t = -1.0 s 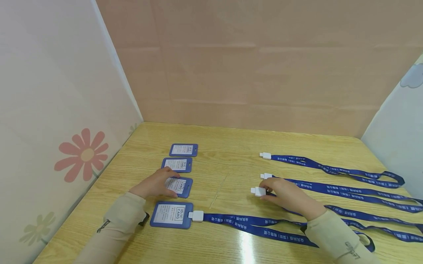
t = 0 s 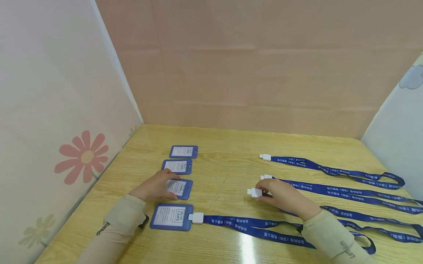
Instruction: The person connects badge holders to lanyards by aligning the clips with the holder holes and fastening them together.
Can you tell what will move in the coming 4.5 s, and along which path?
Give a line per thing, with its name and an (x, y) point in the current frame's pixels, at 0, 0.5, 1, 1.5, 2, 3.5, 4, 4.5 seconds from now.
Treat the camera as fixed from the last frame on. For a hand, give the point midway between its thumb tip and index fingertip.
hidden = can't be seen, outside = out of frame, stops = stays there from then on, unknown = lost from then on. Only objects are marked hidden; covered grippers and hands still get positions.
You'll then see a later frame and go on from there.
blue lanyard with white clip: (338, 213) (337, 213) (337, 213) (336, 213) (334, 212) (326, 210) (323, 210) (321, 210)
right hand: (261, 200) (260, 200) (259, 201) (258, 200) (257, 200) (249, 198) (247, 199) (245, 198)

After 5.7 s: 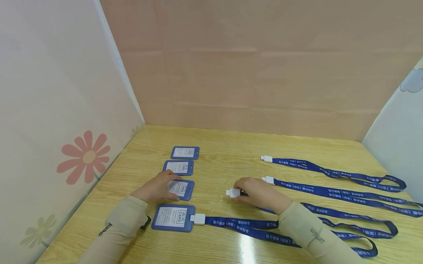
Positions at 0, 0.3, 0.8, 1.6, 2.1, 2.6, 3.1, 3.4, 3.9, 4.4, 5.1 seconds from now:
blue lanyard with white clip: (315, 209) (313, 209) (311, 209) (307, 208) (305, 207) (301, 206) (298, 205) (297, 206) (296, 205) stops
right hand: (238, 199) (236, 199) (235, 199) (232, 199) (229, 199) (226, 200) (224, 201) (223, 202) (222, 202) (221, 202) (217, 200)

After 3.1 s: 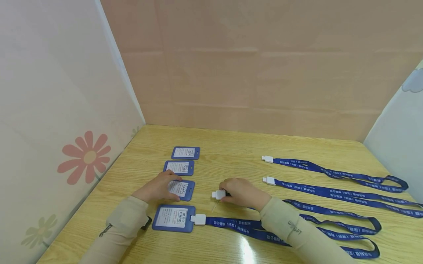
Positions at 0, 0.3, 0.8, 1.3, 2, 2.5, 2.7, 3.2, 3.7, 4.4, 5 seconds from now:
blue lanyard with white clip: (299, 206) (298, 206) (297, 206) (296, 206) (294, 206) (293, 206) (292, 206) (290, 206) (287, 206) (284, 205) (282, 205)
right hand: (225, 201) (224, 203) (223, 203) (221, 202) (217, 201) (217, 200) (216, 200) (214, 200) (211, 200) (207, 198) (205, 198)

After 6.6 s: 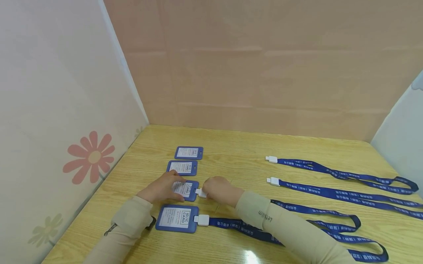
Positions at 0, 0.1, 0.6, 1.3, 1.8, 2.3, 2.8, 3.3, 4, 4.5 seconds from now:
left hand: (187, 194) (187, 194) (188, 194) (188, 195) (188, 195) (188, 196) (188, 196) (190, 190) (190, 169) (185, 171)
right hand: (209, 199) (209, 199) (209, 199) (209, 197) (209, 197) (218, 189) (272, 177) (277, 185) stops

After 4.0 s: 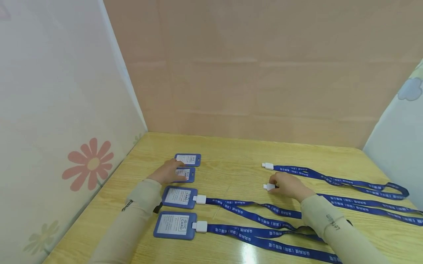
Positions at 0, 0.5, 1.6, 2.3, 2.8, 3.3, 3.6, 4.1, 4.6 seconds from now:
blue lanyard with white clip: (347, 203) (346, 202) (344, 201) (341, 201) (340, 200) (338, 200) (336, 199) (334, 199) (332, 199)
right hand: (274, 193) (274, 190) (272, 184) (269, 182) (268, 182) (266, 182) (265, 182) (262, 181) (261, 181)

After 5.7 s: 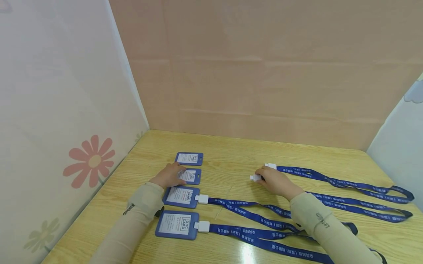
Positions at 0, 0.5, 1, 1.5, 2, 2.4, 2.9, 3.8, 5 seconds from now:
blue lanyard with white clip: (334, 200) (330, 200) (325, 199) (320, 198) (317, 198) (314, 197) (309, 197) (304, 197) (295, 195)
right hand: (260, 181) (257, 181) (252, 182) (248, 182) (246, 183) (244, 183) (239, 183) (235, 183) (227, 181)

